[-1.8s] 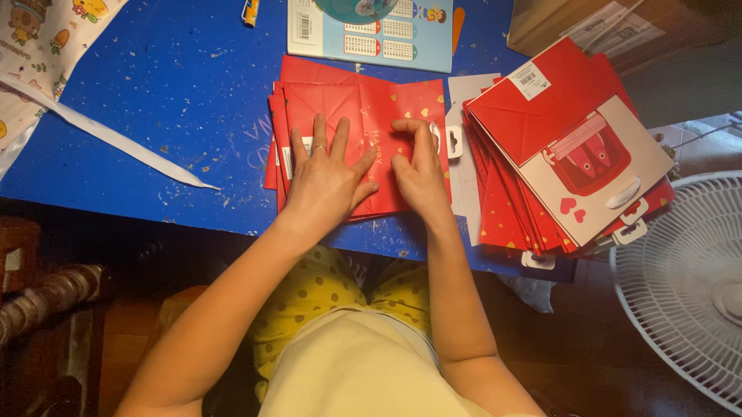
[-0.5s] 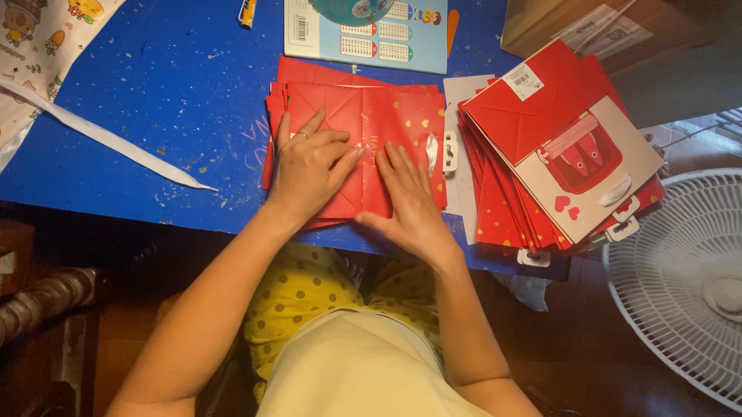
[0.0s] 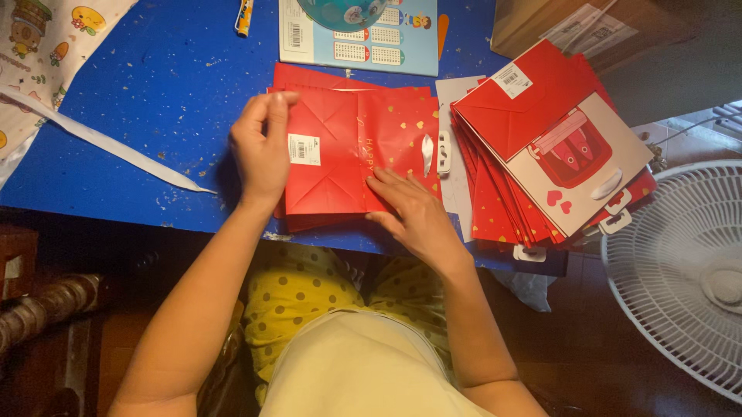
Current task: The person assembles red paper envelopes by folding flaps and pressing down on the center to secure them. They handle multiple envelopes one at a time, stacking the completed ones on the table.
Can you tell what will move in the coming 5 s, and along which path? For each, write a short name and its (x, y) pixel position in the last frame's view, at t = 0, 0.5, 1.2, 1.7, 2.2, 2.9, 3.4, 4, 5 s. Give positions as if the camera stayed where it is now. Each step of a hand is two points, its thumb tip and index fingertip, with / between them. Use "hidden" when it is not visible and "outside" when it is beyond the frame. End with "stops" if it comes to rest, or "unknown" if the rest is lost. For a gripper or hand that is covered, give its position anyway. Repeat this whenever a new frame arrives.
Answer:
red gift bag with gold hearts: (362, 152) (459, 121) (527, 118) stops
left hand: (279, 96)/(294, 97) (299, 108)/(305, 96) (351, 146)/(351, 139) (343, 153)/(343, 140) (329, 151)/(327, 131) (337, 166)/(321, 128) (344, 179)/(328, 126) (343, 178)/(331, 127) (351, 185)/(348, 146)
right hand: (370, 217)/(371, 175) (466, 196)/(469, 174) (481, 180)/(492, 167) (364, 60)/(364, 49) outside (350, 82)/(348, 81) (361, 142)/(362, 143) (359, 150)/(359, 152) (361, 148)/(365, 146)

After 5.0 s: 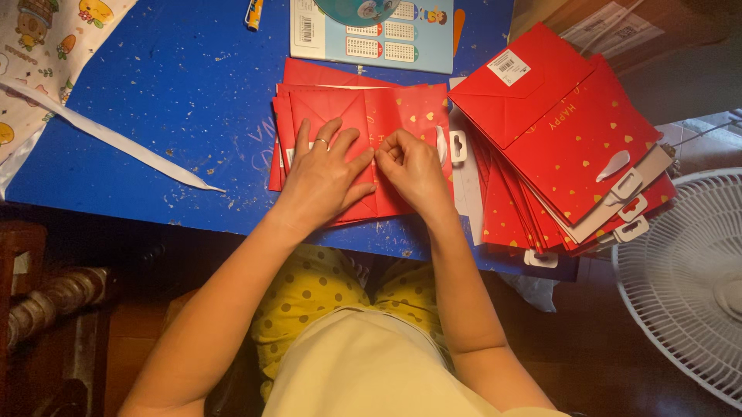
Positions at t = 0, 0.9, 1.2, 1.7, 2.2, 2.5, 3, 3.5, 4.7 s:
red gift bag with gold hearts: (370, 154) (363, 152) (356, 152) (354, 155) (369, 157) (561, 146) (573, 138) stops
red gift bag with gold hearts: hidden hidden hidden hidden hidden (441, 211) (441, 211) (400, 180) (348, 148)
left hand: (371, 191)/(369, 151) (387, 213)/(386, 149) (392, 208)/(390, 159) (397, 211)/(391, 198) (474, 297)/(488, 289) (521, 300)/(570, 291) (498, 268)/(526, 248) (400, 195)/(404, 156) (364, 161)/(334, 99)
right hand: (381, 153)/(385, 151) (391, 160)/(394, 155) (399, 166)/(401, 157) (395, 236)/(414, 188) (454, 242)/(455, 225) (677, 277)/(644, 276) (552, 238)/(566, 230) (434, 198)/(434, 189) (358, 2)/(366, 3)

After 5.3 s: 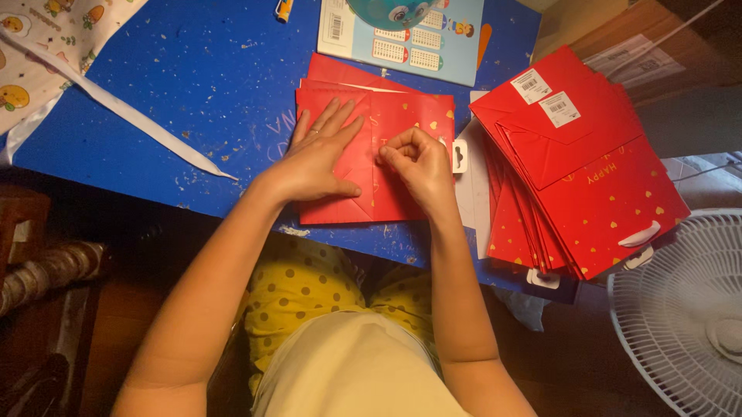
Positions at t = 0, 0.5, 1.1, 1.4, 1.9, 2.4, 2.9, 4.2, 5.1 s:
left hand: (356, 197)/(359, 115) (361, 190)/(357, 114) (363, 192)/(360, 117) (361, 192)/(359, 117) (362, 193)/(361, 120) (363, 194)/(363, 119) (363, 196)/(360, 124) (364, 199)/(362, 126) (334, 118)/(336, 107)
right hand: (385, 149)/(388, 149) (379, 151)/(382, 150) (375, 152)/(386, 143) (370, 151)/(384, 143) (367, 153)/(385, 145) (367, 149)/(390, 153) (369, 150)/(389, 156) (376, 163)/(397, 169) (375, 232)/(382, 196)

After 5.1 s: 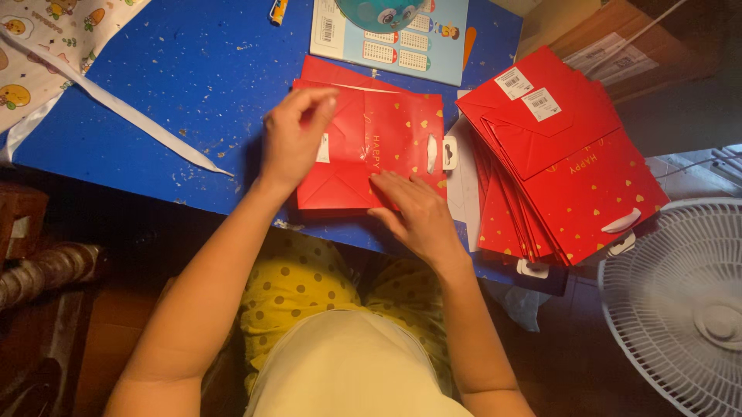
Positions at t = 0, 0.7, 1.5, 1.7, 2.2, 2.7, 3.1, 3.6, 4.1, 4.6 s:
red gift bag with gold hearts: (366, 151) (513, 166) (563, 162) stops
red gift bag with gold hearts: hidden (372, 162) (370, 157) (364, 150) stops
left hand: (330, 105)/(331, 95) (350, 120)/(347, 93) (385, 172)/(386, 164) (380, 167)/(380, 159) (365, 148)/(367, 143) (365, 150)/(366, 144) (362, 150)/(365, 144) (315, 115)/(334, 104) (360, 157)/(356, 129) (362, 162)/(358, 130)
right hand: (370, 213)/(377, 178) (532, 260)/(529, 244) (473, 186)/(479, 174) (409, 127)/(413, 119) (366, 10)/outside (360, 3)/outside (359, 21)/(359, 18) (389, 121)/(390, 119) (375, 138)/(378, 136) (373, 141)/(377, 140)

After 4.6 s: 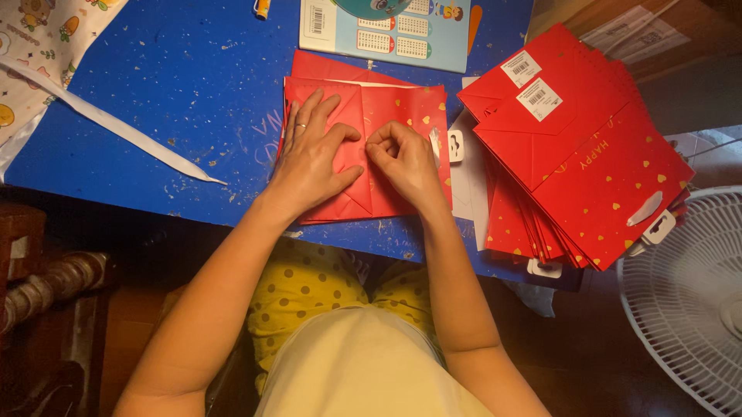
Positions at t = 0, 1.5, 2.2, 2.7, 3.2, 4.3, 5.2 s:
red gift bag with gold hearts: (366, 151) (366, 152) (366, 152) (365, 155) (366, 157) (365, 167) (385, 145)
left hand: (359, 171)/(353, 138) (358, 174)/(351, 138) (358, 176)/(356, 144) (358, 177)/(363, 143) (349, 188)/(374, 178) (348, 190)/(373, 195) (297, 129)/(275, 90)
right hand: (370, 147)/(375, 146) (364, 160)/(378, 146) (371, 145)/(385, 138) (378, 167)/(387, 147) (403, 173)/(407, 160) (372, 249)/(388, 180) (466, 242)/(468, 234)

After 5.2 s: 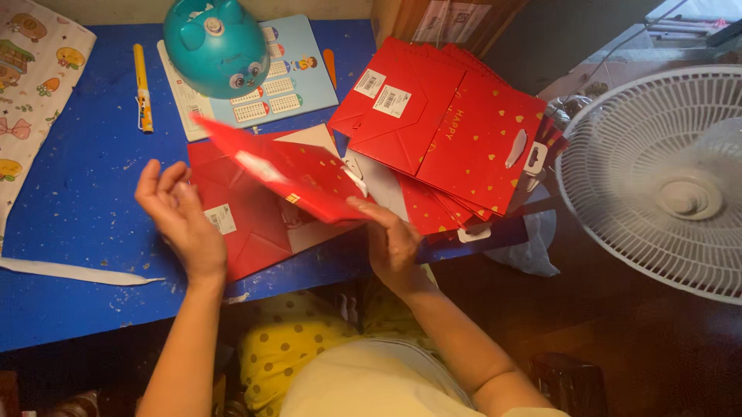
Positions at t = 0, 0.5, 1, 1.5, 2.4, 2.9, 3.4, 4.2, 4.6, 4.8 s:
red gift bag with gold hearts: (290, 171) (621, 166) (461, 129) (462, 114) stops
left hand: (183, 184)/(154, 162) (343, 239)/(345, 201) (360, 254)/(375, 218) (305, 217)/(279, 176) (288, 196)/(256, 155) (287, 199)/(255, 156) (215, 152)/(241, 170) (243, 165)/(240, 167) (258, 187)/(230, 154) (276, 204)/(237, 158)
right hand: (373, 219)/(370, 211) (537, 229)/(560, 206) (431, 186)/(434, 170) (306, 178)/(298, 167) (249, 23)/(251, 18) (262, 31)/(267, 32) (246, 155)/(254, 147) (259, 157)/(257, 152) (270, 154)/(269, 158) (279, 157)/(273, 170)

